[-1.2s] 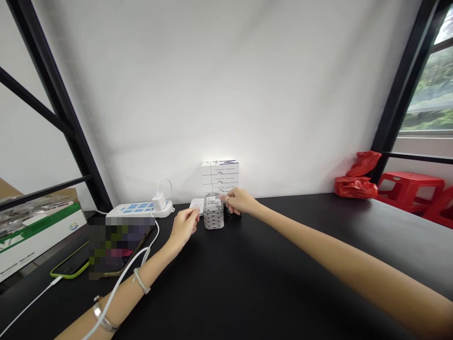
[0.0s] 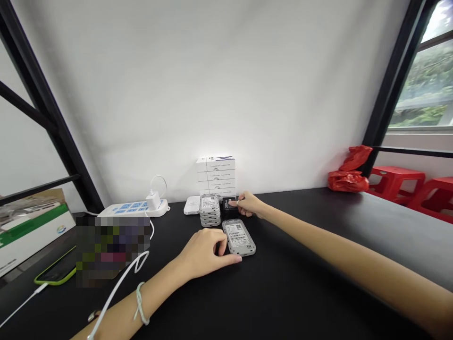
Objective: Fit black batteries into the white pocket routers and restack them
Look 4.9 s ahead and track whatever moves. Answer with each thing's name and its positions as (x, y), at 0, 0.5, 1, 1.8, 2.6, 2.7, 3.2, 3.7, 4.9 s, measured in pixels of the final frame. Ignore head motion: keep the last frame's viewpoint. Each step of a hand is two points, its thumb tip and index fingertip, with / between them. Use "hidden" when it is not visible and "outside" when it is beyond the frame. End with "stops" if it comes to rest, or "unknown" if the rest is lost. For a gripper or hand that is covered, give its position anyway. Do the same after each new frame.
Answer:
white pocket router: (239, 237) (240, 242) (239, 238) (260, 219) (252, 209) (251, 208) (246, 203) stops
white pocket router: (210, 202) (210, 202) (210, 202) (210, 202) (210, 202) (211, 201) (240, 227) (236, 233) (237, 226)
black 3000mAh battery: (230, 203) (238, 222) (238, 234) (261, 216) (252, 207) (251, 206) (247, 202) stops
black 3000mAh battery: hidden (229, 204) (229, 204) (229, 204) (229, 204) (229, 204) (229, 204) (229, 204) (237, 224)
left hand: (240, 258)/(218, 254) (242, 258)/(218, 253) (242, 259)/(217, 253) (238, 253)/(219, 255) (234, 249)/(219, 255) (233, 249)/(219, 255) (236, 247)/(212, 249) (232, 252)/(213, 251) (236, 251)/(214, 249)
right hand: (230, 201)/(239, 199) (240, 220)/(238, 209) (247, 257)/(235, 222) (266, 232)/(256, 210) (223, 198)/(231, 196) (218, 202)/(225, 197) (250, 226)/(254, 220) (235, 213)/(237, 205) (241, 240)/(237, 219)

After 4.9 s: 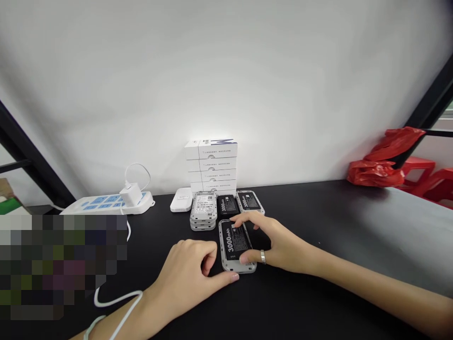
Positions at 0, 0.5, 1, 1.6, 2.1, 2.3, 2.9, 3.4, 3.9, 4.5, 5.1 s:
white pocket router: (236, 246) (234, 248) (246, 251) (273, 201) (271, 200) stops
white pocket router: (204, 206) (204, 206) (204, 206) (204, 206) (204, 206) (204, 206) (206, 212) (240, 246) (237, 247) stops
black 3000mAh battery: (236, 241) (234, 244) (245, 245) (273, 199) (270, 198) stops
left hand: (233, 275)/(203, 272) (236, 278)/(202, 273) (240, 289)/(201, 275) (228, 258)/(202, 272) (226, 256)/(201, 271) (225, 256)/(202, 272) (222, 257)/(203, 273) (231, 278)/(202, 277) (235, 279)/(202, 276) stops
right hand: (242, 262)/(237, 228) (243, 279)/(230, 231) (258, 279)/(244, 225) (279, 214)/(282, 197) (274, 209)/(268, 192) (254, 199)/(252, 185) (209, 233)/(206, 190) (247, 283)/(235, 223) (233, 216)/(227, 198) (232, 218)/(221, 192) (228, 220)/(226, 196)

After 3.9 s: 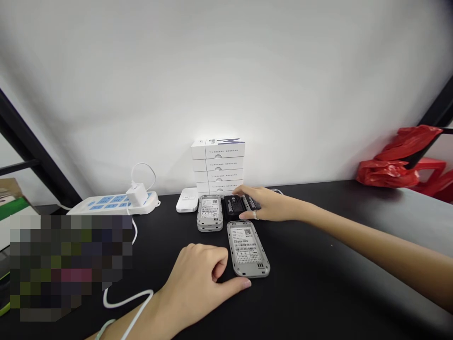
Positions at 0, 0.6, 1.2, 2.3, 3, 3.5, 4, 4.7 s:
white pocket router: (248, 248) (247, 249) (246, 249) (246, 249) (257, 254) (282, 243) (273, 240) (273, 240)
black 3000mAh battery: (234, 204) (234, 205) (234, 205) (246, 245) (256, 248) (281, 239) (273, 236) (273, 236)
left hand: (247, 281)/(213, 278) (247, 279)/(213, 278) (246, 281)/(213, 278) (246, 280)/(213, 277) (241, 261)/(212, 278) (237, 257)/(210, 276) (237, 256)/(211, 276) (234, 265)/(212, 281)
right hand: (242, 217)/(235, 198) (241, 218)/(229, 192) (236, 220)/(234, 196) (254, 293)/(238, 234) (269, 294)/(253, 233) (294, 279)/(270, 231) (290, 274)/(267, 226) (207, 239)/(203, 193)

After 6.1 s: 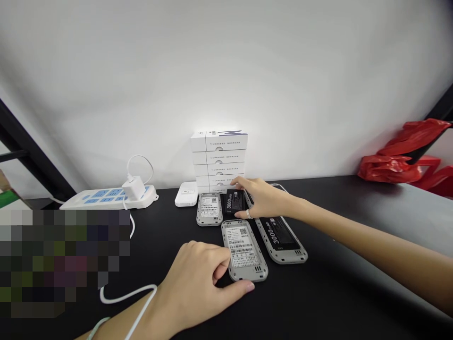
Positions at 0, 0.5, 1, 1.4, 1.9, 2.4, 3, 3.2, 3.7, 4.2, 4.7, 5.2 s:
white pocket router: (243, 249) (246, 257) (244, 248) (242, 247) (272, 234) (314, 233) (325, 244) stops
white pocket router: (209, 209) (209, 209) (209, 209) (209, 209) (209, 209) (209, 209) (209, 209) (208, 208) (218, 215) (246, 241) (247, 245) (248, 245)
black 3000mAh battery: (236, 201) (241, 235) (244, 244) (242, 243) (272, 228) (313, 229) (321, 238) stops
left hand: (247, 283)/(211, 278) (247, 281)/(211, 278) (250, 280)/(211, 277) (251, 275)/(212, 279) (234, 249)/(208, 273) (237, 252)/(210, 273) (233, 260)/(212, 277) (233, 261)/(212, 278) (231, 252)/(206, 271) (247, 279)/(220, 262) (246, 276)/(220, 264) (243, 271)/(219, 264)
right hand: (238, 215)/(232, 187) (251, 261)/(235, 214) (262, 297)/(234, 225) (255, 300)/(228, 229) (293, 273)/(262, 208) (327, 257)/(305, 210) (242, 240)/(229, 199) (215, 238)/(206, 192) (223, 242)/(213, 188) (248, 220)/(238, 198) (237, 216)/(225, 191) (244, 225)/(242, 191)

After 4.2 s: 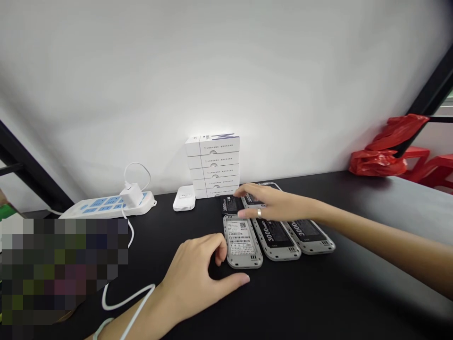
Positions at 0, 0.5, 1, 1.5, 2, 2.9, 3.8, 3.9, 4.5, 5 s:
white pocket router: (276, 237) (276, 237) (276, 237) (276, 237) (276, 237) (276, 237) (276, 237) (276, 237) (273, 232) (246, 251)
white pocket router: (242, 241) (244, 246) (244, 245) (243, 244) (243, 242) (276, 191) stops
black 3000mAh battery: (275, 233) (275, 233) (275, 233) (275, 233) (275, 233) (275, 233) (275, 233) (275, 233) (272, 229) (245, 246)
black 3000mAh battery: (231, 205) (232, 206) (235, 208) (241, 237) (243, 240) (275, 189) stops
left hand: (244, 278)/(218, 263) (243, 276)/(219, 266) (240, 271)/(217, 266) (241, 271)/(217, 265) (243, 271)/(214, 266) (229, 246)/(209, 266) (234, 262)/(216, 278) (234, 263)/(218, 278) (233, 264)/(216, 277) (254, 300)/(225, 246)
right hand: (243, 221)/(234, 200) (234, 217)/(222, 193) (240, 226)/(237, 193) (244, 253)/(237, 215) (249, 284)/(230, 230) (276, 198)/(260, 171) unknown

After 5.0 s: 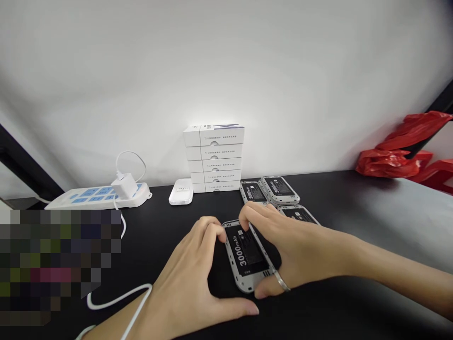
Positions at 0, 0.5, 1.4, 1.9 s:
white pocket router: (247, 254) (231, 251) (225, 254) (206, 213)
black 3000mAh battery: (246, 248) (230, 246) (222, 230) (234, 209)
left hand: (254, 308)/(223, 246) (243, 287)/(216, 225) (236, 273)/(206, 223) (207, 229)/(203, 207)
right hand: (262, 294)/(250, 238) (217, 238)/(227, 228) (230, 227)/(223, 203) (232, 225)/(227, 201)

